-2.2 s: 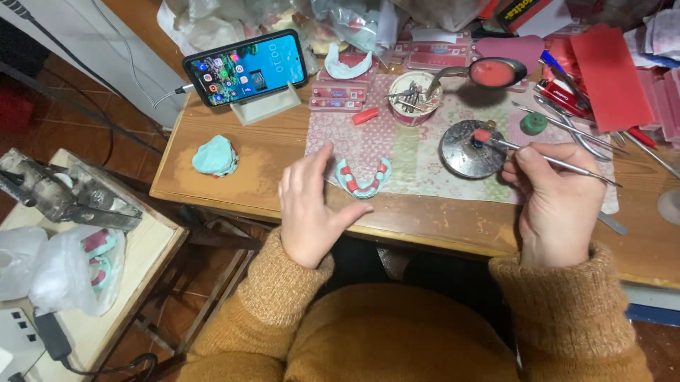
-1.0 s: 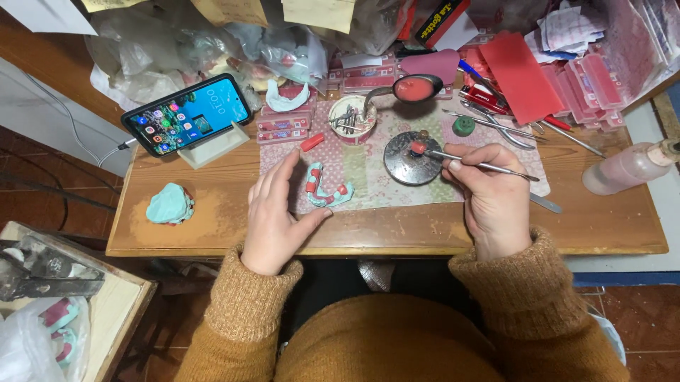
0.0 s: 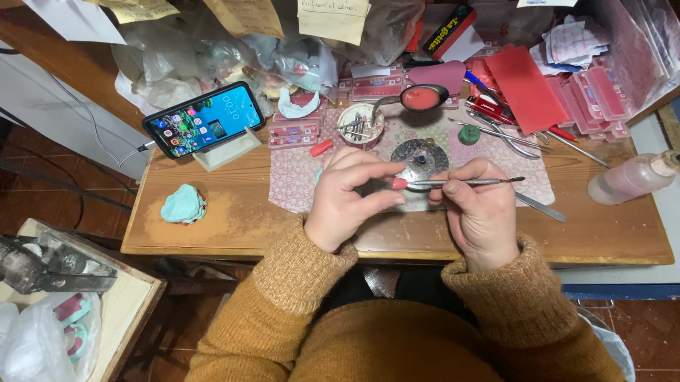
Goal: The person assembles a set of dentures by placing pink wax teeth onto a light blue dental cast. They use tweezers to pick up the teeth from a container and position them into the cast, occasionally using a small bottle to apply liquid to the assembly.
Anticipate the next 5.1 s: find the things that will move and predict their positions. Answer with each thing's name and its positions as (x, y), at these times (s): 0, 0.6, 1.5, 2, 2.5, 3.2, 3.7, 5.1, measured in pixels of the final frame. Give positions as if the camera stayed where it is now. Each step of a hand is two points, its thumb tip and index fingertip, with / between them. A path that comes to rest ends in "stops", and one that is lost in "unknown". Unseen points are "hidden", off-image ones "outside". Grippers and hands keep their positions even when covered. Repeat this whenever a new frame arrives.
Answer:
small pink wax piece: (398, 184) (397, 198) (380, 183) (398, 201) (406, 205) hidden hidden (432, 155)
thin metal wax spatula: (462, 183) (461, 191) (538, 171) (540, 178) stops
left hand: (402, 201)/(399, 169) (403, 208)/(397, 192) (386, 192)/(379, 178) (402, 214)/(397, 197) (403, 217)/(403, 204) (410, 228)/(413, 217) (411, 246)/(415, 235) (330, 225)/(314, 165)
right hand: (452, 182)/(458, 179) (455, 189)/(454, 189) (531, 173)/(544, 168) (412, 212)/(411, 194) (413, 213)/(411, 196) (421, 222)/(419, 210) (418, 237)/(412, 226) (436, 160)/(439, 147)

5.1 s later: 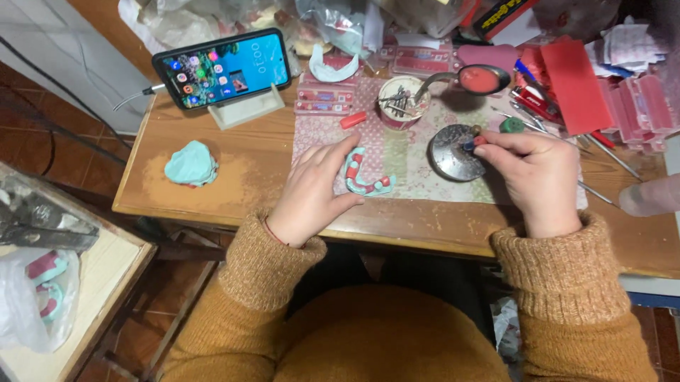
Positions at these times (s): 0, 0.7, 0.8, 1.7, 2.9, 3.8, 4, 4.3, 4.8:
light blue dental cast with pink wax blocks: (364, 176) (353, 181) (354, 179) (352, 178) (366, 178) (365, 175) (369, 180) (372, 180) (363, 145)
small pink wax piece: (479, 141) hidden hidden hidden (373, 192) (372, 194) (374, 194) (372, 191) (374, 156)
translucent plastic bottle with nozzle: (652, 196) (652, 196) (652, 196) (652, 196) (652, 196) (652, 196) (652, 196) (652, 196) (665, 185)
left hand: (358, 202)/(354, 134) (358, 208)/(356, 139) (358, 206)/(356, 137) (361, 203)/(350, 131) (370, 200)/(364, 187) (368, 201)/(364, 188) (372, 203)/(363, 182) (353, 206)/(361, 127) (366, 183)/(352, 119)
right hand: (482, 147)/(488, 134) (369, 200)/(380, 197) (370, 200)/(382, 198) (371, 200)/(374, 196) (381, 199)/(386, 194) (380, 199)/(388, 199) (392, 199)/(389, 177) (492, 196)/(495, 186) (620, 196)/(675, 187)

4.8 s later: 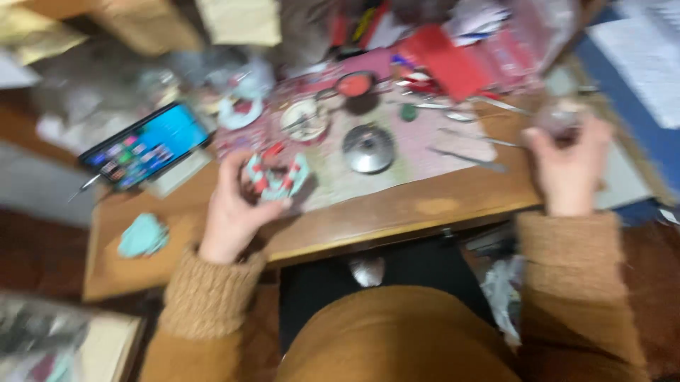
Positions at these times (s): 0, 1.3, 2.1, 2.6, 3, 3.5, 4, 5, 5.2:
light blue dental cast with pink wax blocks: (275, 177) (214, 188) (271, 137) (293, 145) (297, 149) (295, 154) (291, 153) (288, 156) (283, 160)
small pink wax piece: (287, 184) (208, 192) (274, 144) (293, 147) (300, 151) (301, 155) (297, 153) (289, 159) (282, 165)
translucent plastic bottle with nozzle: (561, 121) (558, 114) (540, 119) (346, 174) (351, 173) (351, 178) (355, 182) (343, 190) (343, 192)
left hand: (288, 209)/(260, 159) (217, 210)/(205, 182) (280, 173)/(245, 116) (287, 172)/(269, 124) (294, 179)/(274, 130) (295, 184)/(271, 135) (289, 184)/(269, 137) (279, 191)/(268, 136) (271, 195)/(266, 135)
right hand: (528, 143)/(564, 121) (479, 230)/(529, 205) (503, 134)/(547, 113) (334, 201)/(355, 150) (338, 197)/(359, 151) (339, 203)/(358, 156) (344, 210)/(363, 157) (334, 219)/(350, 168) (334, 223)/(349, 167)

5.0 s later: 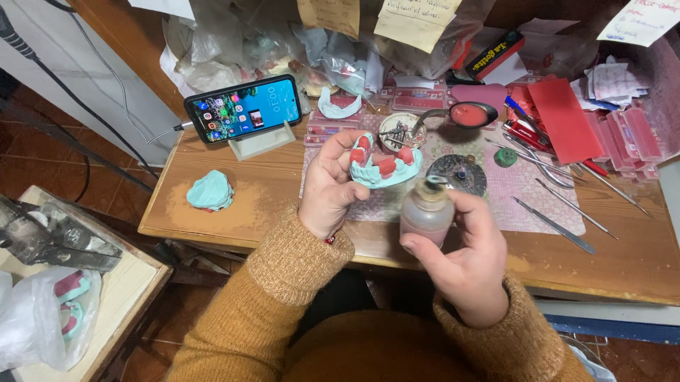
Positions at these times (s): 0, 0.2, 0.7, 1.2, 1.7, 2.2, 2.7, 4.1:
light blue dental cast with pink wax blocks: (384, 163) (382, 166) (375, 165) (363, 161) (355, 165) stops
small pink wax piece: (386, 167) (381, 171) (374, 170) (368, 176) (369, 170) (369, 168) (366, 165) (370, 172)
translucent plastic bottle with nozzle: (427, 214) (430, 217) (427, 217) (405, 219) (396, 218) (398, 218) (407, 214) (389, 212)
left hand: (369, 194)/(367, 137) (365, 197)/(368, 136) (355, 198)/(363, 135) (386, 194)/(336, 145) (382, 189)/(325, 148) (384, 187)/(321, 152) (387, 189)/(320, 154) (377, 183)/(321, 157)
right hand: (406, 239)/(440, 194) (409, 244)/(442, 194) (404, 246)/(438, 197) (387, 249)/(420, 196) (378, 239)/(413, 199) (380, 241)/(415, 198) (389, 241)/(423, 193) (370, 238)/(401, 192)

